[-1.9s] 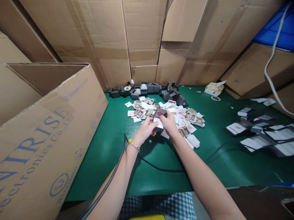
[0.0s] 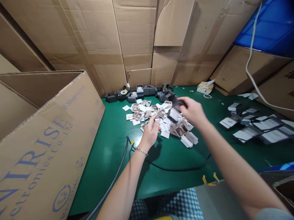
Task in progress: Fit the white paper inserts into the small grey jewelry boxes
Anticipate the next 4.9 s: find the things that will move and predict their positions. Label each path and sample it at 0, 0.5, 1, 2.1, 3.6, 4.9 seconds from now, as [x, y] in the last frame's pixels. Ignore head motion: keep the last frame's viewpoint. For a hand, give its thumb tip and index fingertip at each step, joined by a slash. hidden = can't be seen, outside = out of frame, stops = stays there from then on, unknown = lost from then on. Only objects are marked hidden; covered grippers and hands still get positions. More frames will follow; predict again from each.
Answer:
small grey hinged jewelry box: [175, 111] [219, 115] stops
small grey hinged jewelry box: [178, 102] [178, 102] hidden [137, 117] [131, 118] [146, 121]
left hand: [158, 121]/[158, 116] [164, 129]/[167, 129] [163, 131]/[166, 131] [137, 114]/[135, 115] [128, 119]/[134, 119] [144, 119]/[145, 120]
right hand: [183, 107]/[177, 100] [222, 108]/[221, 109] unknown

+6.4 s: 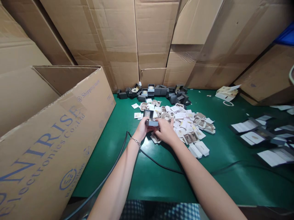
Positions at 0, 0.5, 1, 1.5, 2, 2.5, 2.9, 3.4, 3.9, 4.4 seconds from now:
small grey hinged jewelry box: [150, 119] [147, 117] [139, 114] [150, 121] [153, 120] [155, 122] [155, 124] [156, 123] [158, 124] [159, 125]
white paper insert: hidden hidden hidden [162, 116] [169, 114] [168, 120] [162, 118] [161, 122] stops
left hand: [148, 117]/[152, 118] [145, 115]/[150, 115] [138, 113]/[145, 109] [149, 119]/[156, 116] [151, 117]/[156, 115] [147, 113]/[157, 116] [149, 115]/[158, 117] [150, 115]/[158, 117] [154, 115]/[160, 117] [155, 116]/[160, 118]
right hand: [155, 128]/[154, 123] [154, 127]/[152, 120] [152, 129]/[150, 122] [164, 115]/[160, 121] [166, 115]/[169, 116] [165, 118]/[166, 121] [165, 120]/[161, 120] [162, 122]/[159, 122] [162, 121]/[159, 122] [162, 122]/[160, 124]

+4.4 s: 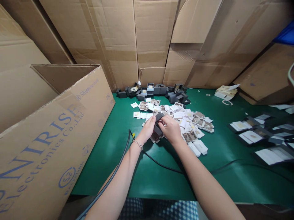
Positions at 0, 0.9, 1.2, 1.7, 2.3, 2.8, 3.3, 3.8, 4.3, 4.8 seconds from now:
small grey hinged jewelry box: [158, 123] [156, 122] [154, 122] [153, 123] [154, 124] [154, 123] [155, 123] [154, 123] [149, 118] [156, 115]
white paper insert: [159, 122] [157, 122] [155, 121] [152, 122] hidden hidden hidden [154, 122] [148, 117] [156, 116]
left hand: [154, 115]/[159, 117] [152, 113]/[158, 116] [150, 112]/[158, 116] [150, 113]/[156, 117] [152, 113]/[156, 118] [152, 112]/[156, 116] [152, 113]/[158, 118] [149, 112]/[157, 117] [140, 109]/[155, 110] [158, 118]/[155, 114]
right hand: [161, 121]/[159, 123] [158, 124]/[152, 120] [157, 125]/[150, 122] [158, 127]/[149, 124] [156, 125]/[152, 126] [153, 126]/[150, 126] [155, 126]/[153, 124] [155, 122]/[153, 122] unknown

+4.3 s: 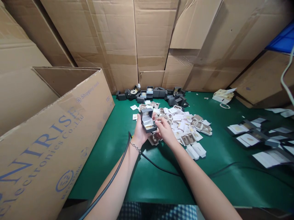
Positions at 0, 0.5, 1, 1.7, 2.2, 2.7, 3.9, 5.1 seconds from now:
small grey hinged jewelry box: [148, 120] [155, 118] [153, 122] [156, 121] [152, 122] [154, 120] [151, 122] [157, 128]
white paper insert: [147, 119] [156, 119] [154, 122] [157, 122] [153, 122] [154, 120] hidden hidden
left hand: [139, 112]/[154, 113] [157, 121]/[155, 117] [157, 126]/[156, 119] [158, 127]/[157, 119] [155, 126]/[156, 120] [155, 124]/[157, 120] [155, 121]/[153, 119] [160, 127]/[159, 123]

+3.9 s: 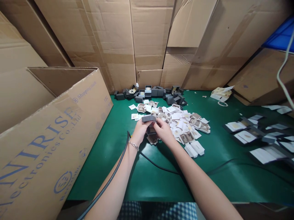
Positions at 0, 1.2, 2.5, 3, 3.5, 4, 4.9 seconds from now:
small grey hinged jewelry box: [150, 122] [156, 127] [150, 122] [154, 120] [154, 122] [154, 124] [153, 122]
left hand: [153, 120]/[152, 119] [158, 126]/[157, 122] [157, 121]/[154, 120] [153, 124]/[154, 120] [154, 128]/[154, 122] [153, 128]/[153, 122] [155, 122]/[154, 119]

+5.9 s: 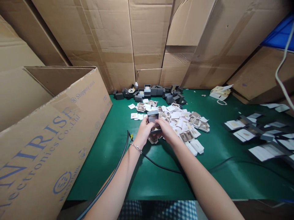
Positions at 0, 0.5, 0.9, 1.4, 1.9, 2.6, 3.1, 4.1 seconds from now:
small grey hinged jewelry box: [154, 120] [154, 123] [154, 122] [148, 120] [149, 118] [149, 118] [141, 116] [145, 116]
white paper insert: [153, 119] [151, 118] [149, 118] [147, 118] [147, 117] [148, 117] [140, 114] [142, 114]
white paper insert: hidden hidden hidden hidden hidden [175, 115] [176, 108] hidden
left hand: [155, 123]/[154, 118] [154, 126]/[156, 119] [154, 125]/[155, 118] [154, 120]/[151, 117] [152, 121]/[149, 117] [154, 121]/[149, 116] [147, 118]/[141, 113] [148, 117]/[143, 113]
right hand: [154, 121]/[152, 122] [155, 124]/[152, 123] [155, 122]/[153, 123] [162, 118]/[160, 112] [175, 121]/[171, 120] [173, 115]/[170, 110] [175, 112]/[177, 105] [152, 129]/[154, 128]

